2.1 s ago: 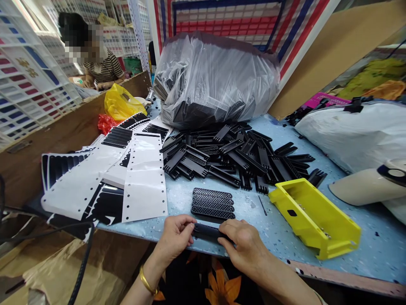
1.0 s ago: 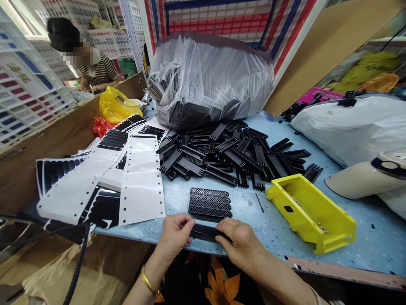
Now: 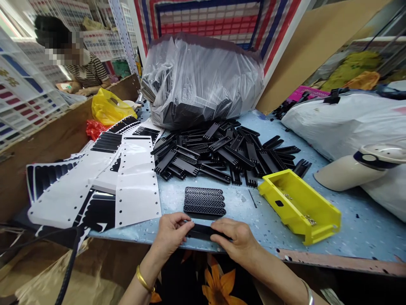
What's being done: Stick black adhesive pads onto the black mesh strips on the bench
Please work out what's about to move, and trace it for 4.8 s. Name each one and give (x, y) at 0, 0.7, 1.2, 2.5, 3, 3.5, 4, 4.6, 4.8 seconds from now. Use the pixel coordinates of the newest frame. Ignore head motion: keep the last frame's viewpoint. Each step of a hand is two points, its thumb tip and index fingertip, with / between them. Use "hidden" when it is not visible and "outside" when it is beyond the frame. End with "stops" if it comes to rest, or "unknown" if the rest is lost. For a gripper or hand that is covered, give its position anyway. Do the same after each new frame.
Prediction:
black mesh strip: (203, 236) (203, 236) (203, 236) (208, 234) (210, 232) (197, 227) stops
thin black pick tool: (252, 198) (252, 198) (252, 198) (252, 198) (252, 198) (248, 209) (239, 231) (231, 232) (230, 232)
left hand: (194, 222)/(193, 225) (193, 223)/(193, 227) (193, 223)/(193, 228) (192, 223)/(193, 228) (218, 240)/(220, 237) (206, 232)/(209, 232) (211, 231)/(211, 234) stops
right hand: (213, 233)/(206, 230) (212, 233)/(206, 229) (213, 234)/(206, 228) (233, 235)/(229, 225) (251, 215)/(246, 212) (254, 208)/(251, 213) (244, 231)/(234, 227) (229, 230)/(222, 234) (228, 228)/(223, 235)

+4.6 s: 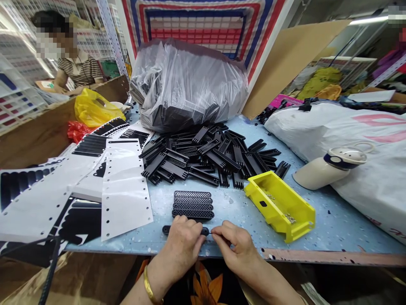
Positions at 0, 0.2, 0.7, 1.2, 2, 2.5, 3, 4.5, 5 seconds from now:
black adhesive pad: (186, 230) (186, 231) (185, 231) (186, 231) (185, 230) (185, 231) (186, 232) (191, 225) (192, 224)
black mesh strip: (186, 231) (186, 232) (185, 232) (186, 231) (186, 231) (185, 232) (186, 233) (185, 240) (185, 240)
thin black pick tool: (218, 235) (217, 235) (215, 234) (214, 234) (214, 233) hidden hidden (235, 212) (235, 212)
left hand: (199, 234)/(199, 240) (199, 234)/(199, 239) (199, 234)/(199, 240) (199, 234)/(199, 240) (198, 234)/(199, 240) (199, 235)/(200, 237) (201, 236)/(204, 237) (181, 232)/(186, 235) (182, 233)/(186, 236)
right hand: (216, 233)/(210, 237) (215, 231)/(210, 238) (216, 230)/(210, 240) (215, 229)/(209, 240) (216, 230)/(210, 241) (212, 231)/(211, 239) (211, 232)/(213, 241) (205, 228)/(209, 235) (206, 226)/(210, 233)

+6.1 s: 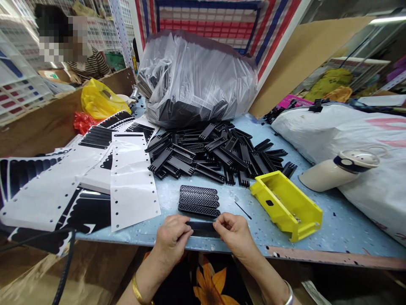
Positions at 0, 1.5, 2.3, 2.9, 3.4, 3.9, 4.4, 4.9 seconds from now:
black adhesive pad: (199, 225) (191, 229) (196, 229) stops
left hand: (189, 227)/(193, 233) (181, 222)/(184, 225) stops
right hand: (214, 222)/(218, 230) (207, 227)/(211, 240) (214, 226)/(218, 235) stops

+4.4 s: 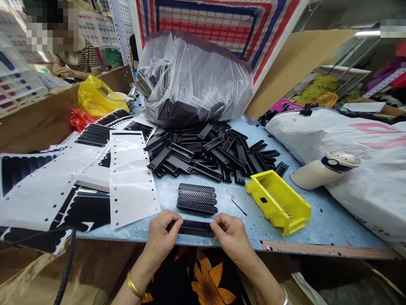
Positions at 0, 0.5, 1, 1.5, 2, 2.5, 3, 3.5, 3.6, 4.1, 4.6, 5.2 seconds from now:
left hand: (180, 219)/(183, 223) (179, 218)/(183, 223) (179, 218)/(183, 223) (180, 218)/(183, 223) (180, 219)/(182, 224) (180, 218)/(183, 221) (199, 219)/(190, 220) (167, 214)/(172, 218) (174, 217)/(176, 221) (176, 218)/(178, 225) (175, 219)/(179, 222) (175, 215)/(175, 226)
right hand: (212, 222)/(215, 231) (211, 223)/(216, 230) (211, 223)/(217, 230) (212, 220)/(217, 231) (205, 219)/(211, 232) (212, 216)/(210, 229) (209, 219)/(210, 232) (212, 214)/(210, 229) (205, 216)/(208, 228) (213, 214)/(211, 225) (208, 215)/(215, 226) (208, 216)/(209, 225)

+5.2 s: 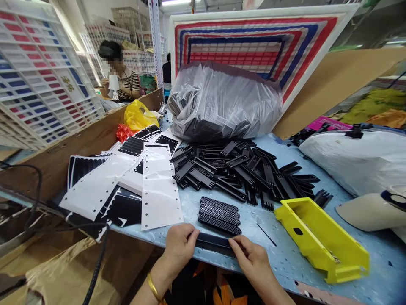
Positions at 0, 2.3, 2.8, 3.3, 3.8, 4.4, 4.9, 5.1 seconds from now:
white backing sheet: (159, 186) (181, 230) (184, 241) (155, 167) stops
black adhesive pad: (157, 146) (186, 198) hidden hidden (226, 222) (217, 239) (223, 241) (254, 233)
left hand: (196, 229)/(194, 241) (171, 204)/(178, 207) (183, 221)/(189, 235) (140, 157)/(141, 158) (190, 204)/(189, 216) (200, 220)/(195, 232) (208, 227)/(203, 239) (198, 232)/(194, 222)
right hand: (230, 237)/(231, 248) (200, 220)/(192, 215) (181, 212)/(183, 217) unknown

